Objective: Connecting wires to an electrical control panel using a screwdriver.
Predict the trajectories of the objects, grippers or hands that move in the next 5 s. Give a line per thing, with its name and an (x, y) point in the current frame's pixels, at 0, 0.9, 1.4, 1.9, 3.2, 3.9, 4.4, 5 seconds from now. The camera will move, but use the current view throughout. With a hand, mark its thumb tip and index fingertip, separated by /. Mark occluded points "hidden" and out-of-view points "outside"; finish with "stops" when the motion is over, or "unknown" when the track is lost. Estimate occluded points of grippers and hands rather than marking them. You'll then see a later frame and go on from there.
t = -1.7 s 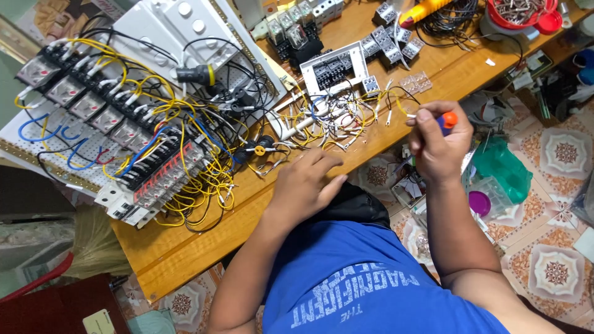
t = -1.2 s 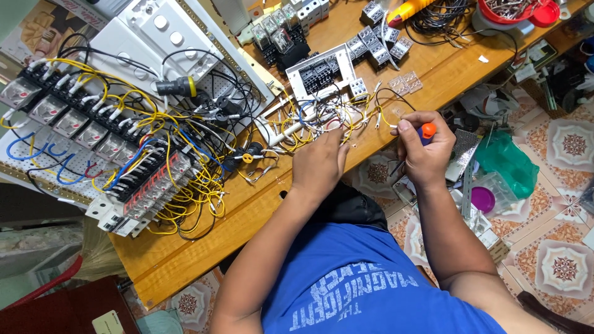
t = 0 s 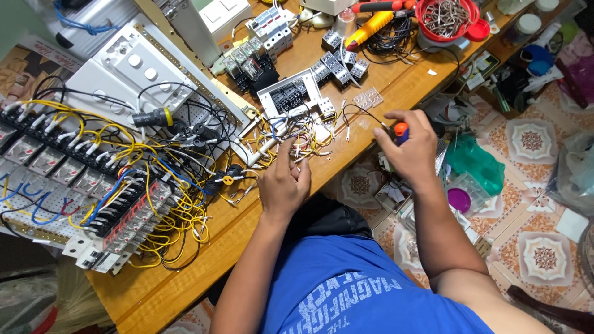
orange and blue screwdriver: (400, 133) (373, 95) outside outside outside outside (112, 226) (132, 237)
short black wire with white terminals: (362, 109) (173, 130) outside (4, 193) (25, 172) (41, 202) (89, 218) (81, 216)
left hand: (302, 162)/(293, 140) (233, 192)/(184, 144) outside (22, 228)/(16, 221) (64, 206)/(39, 204) (55, 213)/(69, 213) (59, 212)/(60, 207) (52, 212)/(60, 218)
right hand: (377, 131)/(387, 117) (335, 89)/(340, 85) outside outside outside outside (100, 237)/(63, 220) (127, 242)/(85, 222)

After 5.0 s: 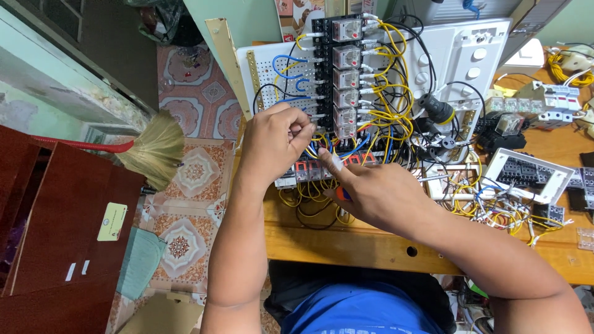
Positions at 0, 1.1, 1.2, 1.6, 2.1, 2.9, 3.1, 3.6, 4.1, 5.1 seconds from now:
orange and blue screwdriver: (343, 194) (345, 193) (344, 193) (344, 192) (345, 192) (346, 192) (348, 190) (428, 209) (363, 188) (361, 186)
short black wire with white terminals: (297, 135) (306, 104) (305, 105) (303, 108) (301, 108) (302, 110) (303, 111) (306, 109) stops
left hand: (308, 123)/(306, 132) (308, 125)/(301, 138) (308, 124)/(302, 137) (305, 126)/(296, 140) (303, 125)/(297, 139) (306, 127)/(304, 138) (307, 126)/(307, 135) stops
right hand: (333, 193)/(321, 151) (334, 191)/(317, 146) (334, 191)/(316, 146) (332, 193)/(316, 150) (333, 194)/(317, 150) (335, 195)/(318, 150) (336, 196)/(320, 149) (395, 243)/(404, 195) (347, 211)/(351, 187) (329, 198)/(340, 180)

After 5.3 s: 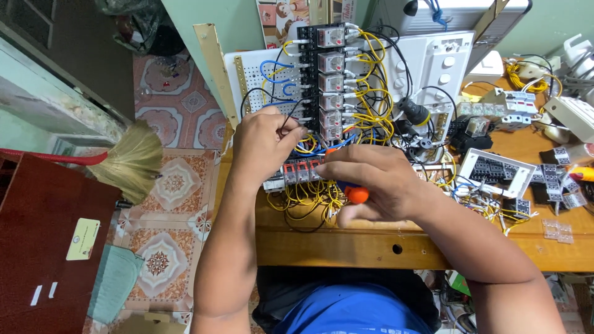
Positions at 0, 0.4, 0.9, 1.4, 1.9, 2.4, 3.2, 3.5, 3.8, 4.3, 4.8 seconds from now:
short black wire with white terminals: (293, 109) (293, 109) (293, 110) (293, 109) (293, 110) (293, 110) (292, 111) (292, 109) (290, 99) (282, 96) (287, 92)
left hand: (298, 130)/(299, 136) (298, 129)/(298, 136) (296, 129)/(298, 136) (297, 129)/(299, 135) (297, 129)/(298, 134) (297, 130)/(298, 135) (298, 129)/(298, 136) (298, 130)/(299, 131) (295, 103)/(295, 106) (280, 43)/(280, 51) (290, 31)/(289, 30)
right hand: (338, 215)/(319, 174) (331, 225)/(326, 179) (333, 226)/(325, 181) (342, 208)/(331, 173) (340, 210)/(339, 168) (348, 219)/(323, 177) (326, 205)/(318, 179) (336, 196)/(330, 166) (326, 210)/(321, 182) (336, 200)/(328, 179) (343, 198)/(330, 177)

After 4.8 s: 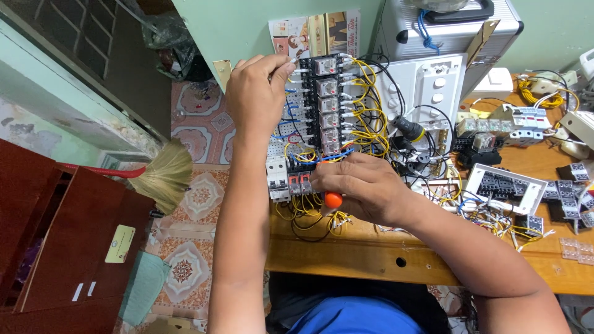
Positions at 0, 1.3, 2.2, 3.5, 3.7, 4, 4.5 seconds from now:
orange and blue screwdriver: (330, 189) (330, 189) (328, 190) (324, 68) (311, 62) (306, 67) (298, 74)
left hand: (290, 62)/(290, 62) (287, 62)/(286, 67) (287, 60)/(287, 67) (294, 60)/(284, 74) stops
right hand: (327, 203)/(317, 186) (329, 204)/(315, 186) (329, 207)/(314, 189) (338, 88)/(341, 50) (320, 77)/(323, 43) (307, 78)/(309, 48) (292, 105)/(297, 45)

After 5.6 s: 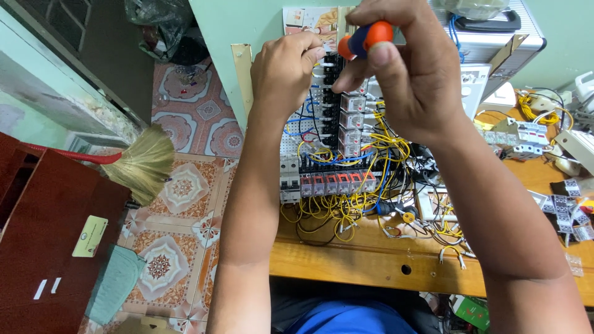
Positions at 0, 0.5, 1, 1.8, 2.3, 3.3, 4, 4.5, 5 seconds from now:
orange and blue screwdriver: (360, 42) (361, 48) (358, 46) (388, 73) (399, 91) (390, 94) (387, 102) (380, 111) (377, 113)
left hand: (319, 51)/(308, 65) (318, 51)/(317, 56) (317, 50)/(317, 57) (320, 50)/(316, 59) (317, 52)/(316, 55) (294, 71)/(323, 51) (300, 71)/(321, 51) (303, 73)/(317, 55) (305, 74)/(307, 56)
right hand: (381, 44)/(360, 23) (368, 61)/(364, 29) (353, 54)/(356, 26) (397, 97)/(408, 59) (410, 117)/(426, 91) (396, 118)/(406, 98) (392, 128)/(404, 104) (382, 128)/(394, 107) (379, 130)/(391, 108)

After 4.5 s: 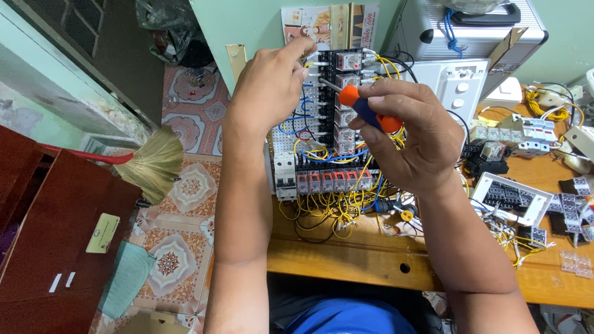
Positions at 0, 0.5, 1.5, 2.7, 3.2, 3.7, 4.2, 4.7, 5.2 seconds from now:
orange and blue screwdriver: (364, 108) (362, 110) (361, 110) (373, 108) (373, 106) (374, 106) (374, 108) (391, 104) (390, 107)
left hand: (297, 72)/(311, 54) (299, 73)/(302, 55) (296, 69)/(303, 57) (295, 68)/(304, 57) (282, 66)/(298, 56) (278, 80)/(300, 67) (284, 108)/(303, 69) (264, 89)/(277, 69) (279, 97)/(286, 67)
right hand: (367, 124)/(377, 103) (365, 126)/(375, 105) (363, 126)/(375, 105) (378, 124)/(390, 101) (376, 122)/(390, 101) (375, 123)/(391, 102) (374, 124)/(390, 104) (394, 122)/(412, 96) (400, 125)/(415, 98)

